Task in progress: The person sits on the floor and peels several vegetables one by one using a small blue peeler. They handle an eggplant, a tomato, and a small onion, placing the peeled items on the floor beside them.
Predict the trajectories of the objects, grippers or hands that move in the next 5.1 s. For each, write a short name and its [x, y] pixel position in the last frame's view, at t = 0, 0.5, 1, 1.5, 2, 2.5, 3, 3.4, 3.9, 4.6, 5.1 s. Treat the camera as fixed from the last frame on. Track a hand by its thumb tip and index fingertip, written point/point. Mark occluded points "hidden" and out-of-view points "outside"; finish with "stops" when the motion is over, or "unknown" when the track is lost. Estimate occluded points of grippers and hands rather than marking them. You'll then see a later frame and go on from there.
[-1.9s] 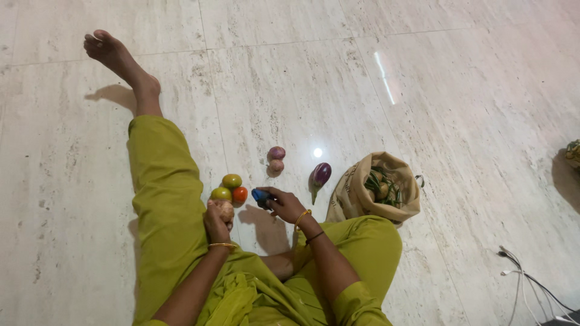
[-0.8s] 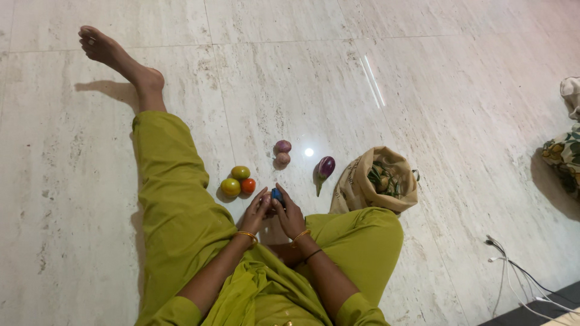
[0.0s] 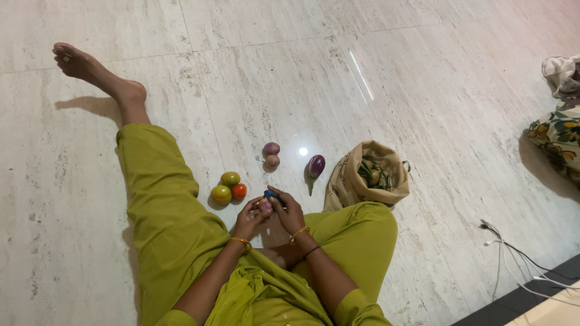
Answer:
small blue peeler: [270, 195] [264, 199] [267, 195] [269, 195] [269, 195] [264, 198] [260, 203] [260, 203] [259, 201] [258, 199] [261, 197]
pale pink onion: [265, 206] [253, 207] [257, 204] [261, 205] [258, 205] [249, 204] [245, 206] [252, 214] [251, 209] [255, 212] [253, 206]
left hand: [267, 212]/[263, 198] [251, 200]/[257, 202] [258, 202]/[260, 201] [262, 206]/[259, 200] [264, 205]/[256, 199] [259, 206]/[248, 198] [249, 203]/[243, 197] [243, 205]/[255, 207] [254, 206]/[252, 202] [248, 200]/[254, 207] [248, 199]/[253, 202]
right hand: [271, 199]/[270, 187] [266, 207]/[263, 192] [270, 202]/[267, 187] [272, 201]/[269, 186] [272, 201]/[270, 187] [267, 205]/[265, 190] [263, 209]/[259, 195] [263, 208]/[259, 195] [263, 207]/[260, 194] [263, 205]/[259, 192] [264, 202]/[262, 189]

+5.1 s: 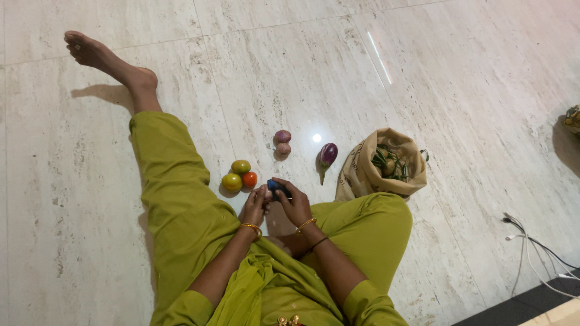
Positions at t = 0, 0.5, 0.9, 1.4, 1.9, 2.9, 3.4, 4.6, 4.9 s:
small blue peeler: [274, 186] [269, 189] [267, 193] [267, 192] [275, 185] [265, 195] [275, 185] [271, 187] [269, 191]
left hand: [261, 188]/[267, 190] [251, 186]/[261, 188] [244, 186]/[262, 200] [249, 186]/[264, 200] [259, 189]/[272, 200] [250, 186]/[263, 191] [259, 187]/[265, 191] [256, 187]/[271, 202] [247, 186]/[261, 197]
right hand: [277, 191]/[275, 178] [273, 197]/[270, 182] [271, 201]/[267, 186] [273, 199]/[269, 184] [279, 193]/[275, 179] [270, 202]/[266, 188] [278, 193]/[275, 180] [276, 194]/[271, 180] [273, 199]/[270, 184]

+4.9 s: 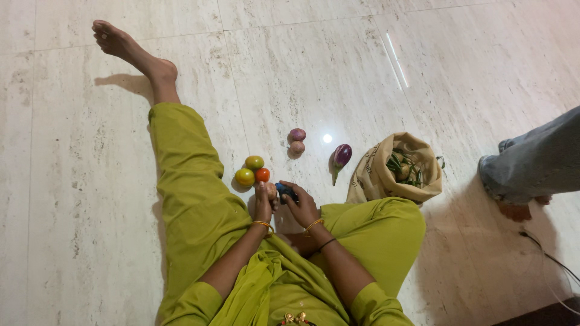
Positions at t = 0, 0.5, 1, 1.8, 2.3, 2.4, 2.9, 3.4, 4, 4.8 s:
small blue peeler: [282, 189] [274, 194] [286, 184] [288, 184] [284, 186] [291, 181] [283, 187] [293, 182] [282, 194] [278, 191]
pale pink onion: [270, 191] [266, 189] [274, 190] [278, 188] [273, 187] [278, 189] [270, 185] [282, 190] [274, 185] [270, 187]
left hand: [260, 182]/[273, 194] [261, 185]/[269, 185] [265, 186]/[274, 186] [274, 188]/[279, 183] [271, 185]/[274, 179] [276, 187]/[281, 182] [267, 181]/[270, 179] [275, 185]/[283, 183] [267, 182]/[273, 185] [258, 182]/[277, 192]
right hand: [285, 197]/[283, 181] [279, 204]/[273, 188] [287, 192]/[285, 177] [291, 191]/[288, 175] [289, 195]/[286, 179] [294, 191]/[292, 174] [286, 196]/[284, 179] [294, 191]/[290, 176] [288, 198]/[281, 184] [280, 201]/[278, 184]

